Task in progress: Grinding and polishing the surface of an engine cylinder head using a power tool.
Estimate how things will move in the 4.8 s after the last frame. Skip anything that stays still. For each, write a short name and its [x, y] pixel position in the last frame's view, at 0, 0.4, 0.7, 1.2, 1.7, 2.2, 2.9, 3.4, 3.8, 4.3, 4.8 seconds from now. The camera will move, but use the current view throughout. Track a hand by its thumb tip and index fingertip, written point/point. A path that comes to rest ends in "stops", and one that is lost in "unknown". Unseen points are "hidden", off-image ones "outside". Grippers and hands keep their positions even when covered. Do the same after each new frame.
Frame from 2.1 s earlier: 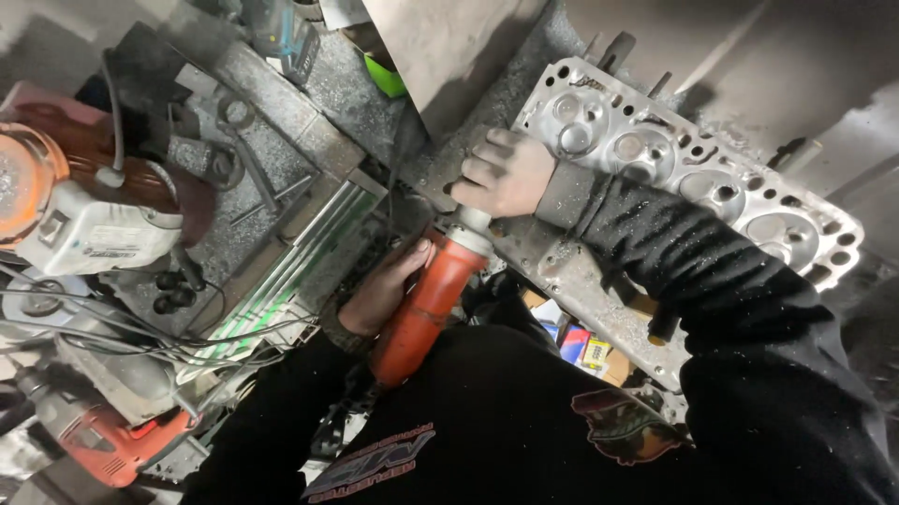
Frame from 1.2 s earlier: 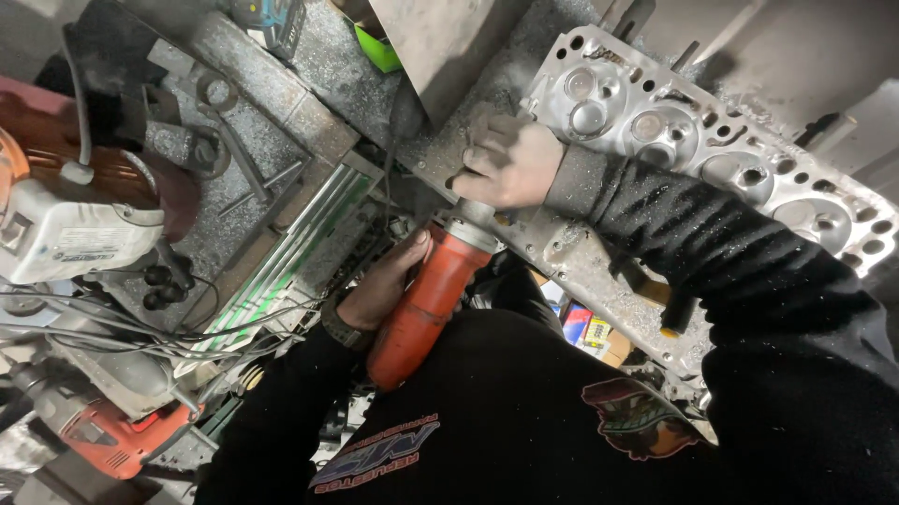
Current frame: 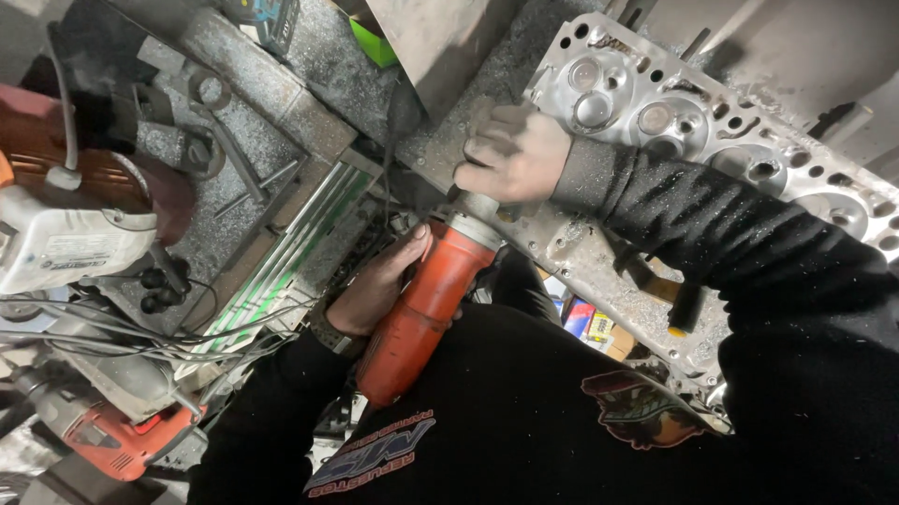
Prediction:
right hand: [487, 170]/[473, 165] [489, 176]/[477, 170] [490, 179]/[475, 170] [484, 177]/[482, 172] [493, 176]/[460, 184] [494, 167]/[456, 178] [495, 175]/[470, 174] [496, 174]/[464, 178] [488, 178]/[461, 188] [492, 187]/[461, 191] [491, 181]/[462, 182]

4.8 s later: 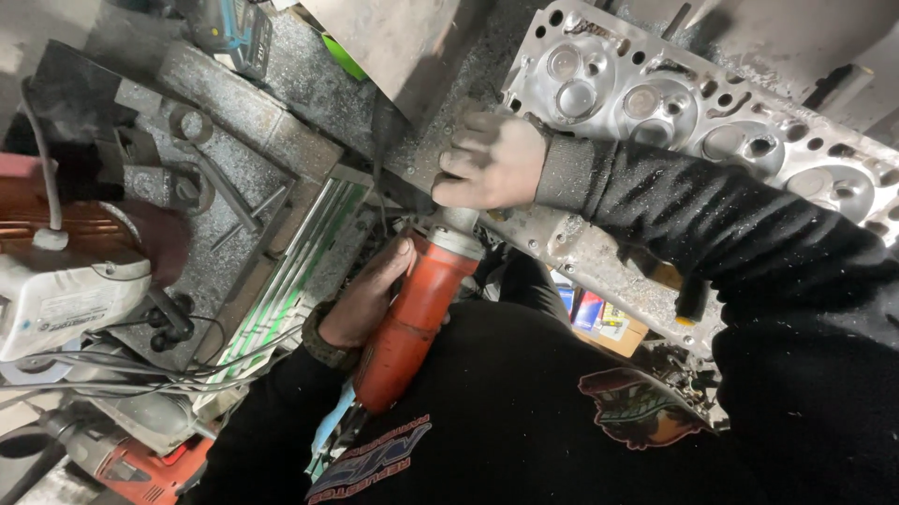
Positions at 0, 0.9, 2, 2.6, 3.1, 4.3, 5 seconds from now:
left hand: [402, 245]/[440, 257] [405, 237]/[448, 258] [393, 267]/[418, 240] [393, 253]/[433, 255] [394, 247]/[433, 253] [388, 248]/[429, 264] [389, 245]/[435, 262]
right hand: [469, 184]/[439, 189] [471, 180]/[458, 174] [455, 201]/[463, 195] [452, 175]/[455, 174] [452, 173]/[440, 175] [450, 176]/[426, 183] [453, 172]/[427, 181]

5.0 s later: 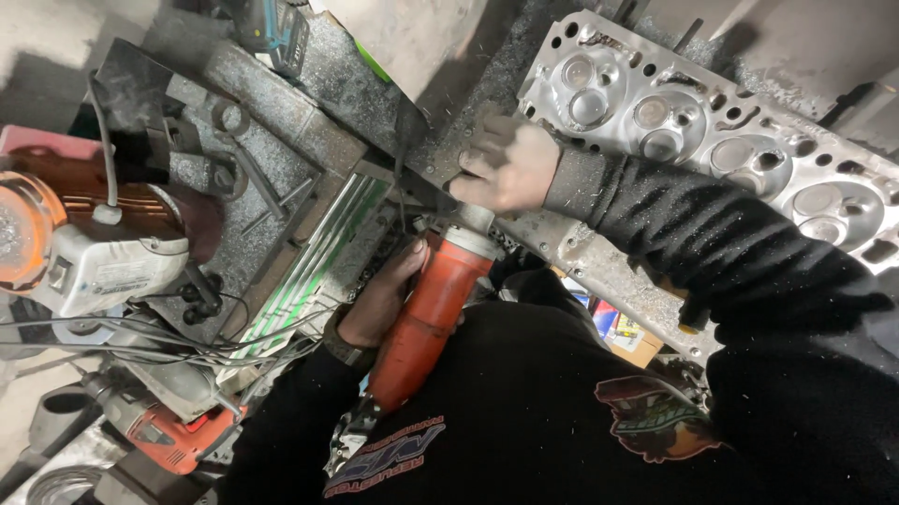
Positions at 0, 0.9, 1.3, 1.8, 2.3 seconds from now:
orange electric die grinder: [442, 296] [437, 292] [437, 291] [434, 285] [417, 287]
left hand: [417, 242]/[460, 262] [416, 240]/[454, 259] [415, 239]/[455, 254] [413, 234]/[454, 253] [418, 308]/[426, 237]
right hand: [482, 174]/[457, 182] [489, 180]/[461, 181] [482, 180]/[457, 179] [481, 180]/[467, 173] [449, 200]/[439, 192]

